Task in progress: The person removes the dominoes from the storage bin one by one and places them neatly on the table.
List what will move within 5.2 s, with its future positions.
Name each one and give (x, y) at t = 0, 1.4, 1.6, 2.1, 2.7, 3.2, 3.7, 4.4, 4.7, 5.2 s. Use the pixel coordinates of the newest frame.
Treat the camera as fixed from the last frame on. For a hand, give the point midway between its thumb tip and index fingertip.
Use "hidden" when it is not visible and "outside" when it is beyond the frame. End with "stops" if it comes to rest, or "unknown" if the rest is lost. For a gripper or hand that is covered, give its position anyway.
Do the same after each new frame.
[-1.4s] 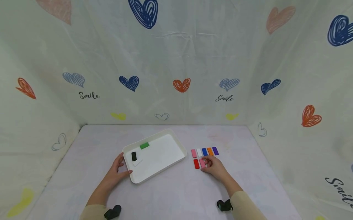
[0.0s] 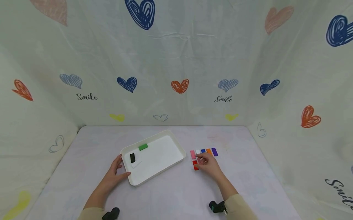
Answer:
white domino: (136, 164) (136, 164) (136, 164) (135, 165) (135, 167) (134, 169) (137, 164) (145, 157) (159, 153) (177, 155)
right hand: (194, 162) (134, 164) (133, 163) (131, 166) (132, 169) (131, 172) (133, 166) (143, 158) (156, 155) (174, 157)

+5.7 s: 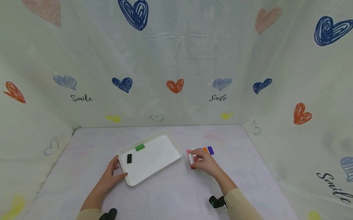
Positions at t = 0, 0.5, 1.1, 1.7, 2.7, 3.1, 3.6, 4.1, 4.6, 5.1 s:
white domino: (191, 159) (202, 162) stops
right hand: (188, 161) (200, 164) (202, 166) (202, 165) (202, 163) (190, 157) (162, 157) (141, 159) (130, 158) (126, 160)

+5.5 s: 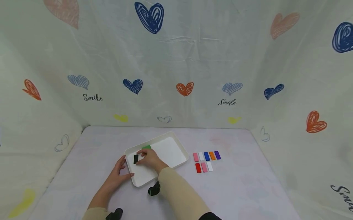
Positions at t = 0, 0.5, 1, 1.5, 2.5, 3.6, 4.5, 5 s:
black domino: (136, 159) (136, 159) (137, 160) (140, 157) (161, 154) (203, 160) (220, 166) (218, 167)
right hand: (133, 160) (132, 161) (133, 162) (135, 159) (156, 156) (201, 161) (218, 168) (216, 168)

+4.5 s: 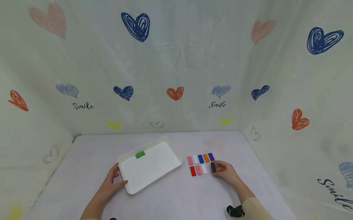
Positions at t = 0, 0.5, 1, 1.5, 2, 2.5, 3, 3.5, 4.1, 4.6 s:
right hand: (212, 169) (210, 170) (209, 170) (209, 170) (209, 170) (206, 164) (183, 164) (161, 163) (146, 163) (138, 161)

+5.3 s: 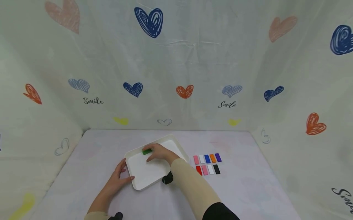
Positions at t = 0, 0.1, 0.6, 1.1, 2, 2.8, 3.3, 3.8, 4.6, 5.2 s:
green domino: (147, 152) (147, 152) (148, 158) (149, 162) (153, 162) (164, 160) (180, 160) (199, 161) (218, 166) (223, 168)
right hand: (141, 157) (141, 158) (143, 162) (143, 166) (149, 165) (159, 163) (176, 163) (196, 162) (216, 168) (221, 170)

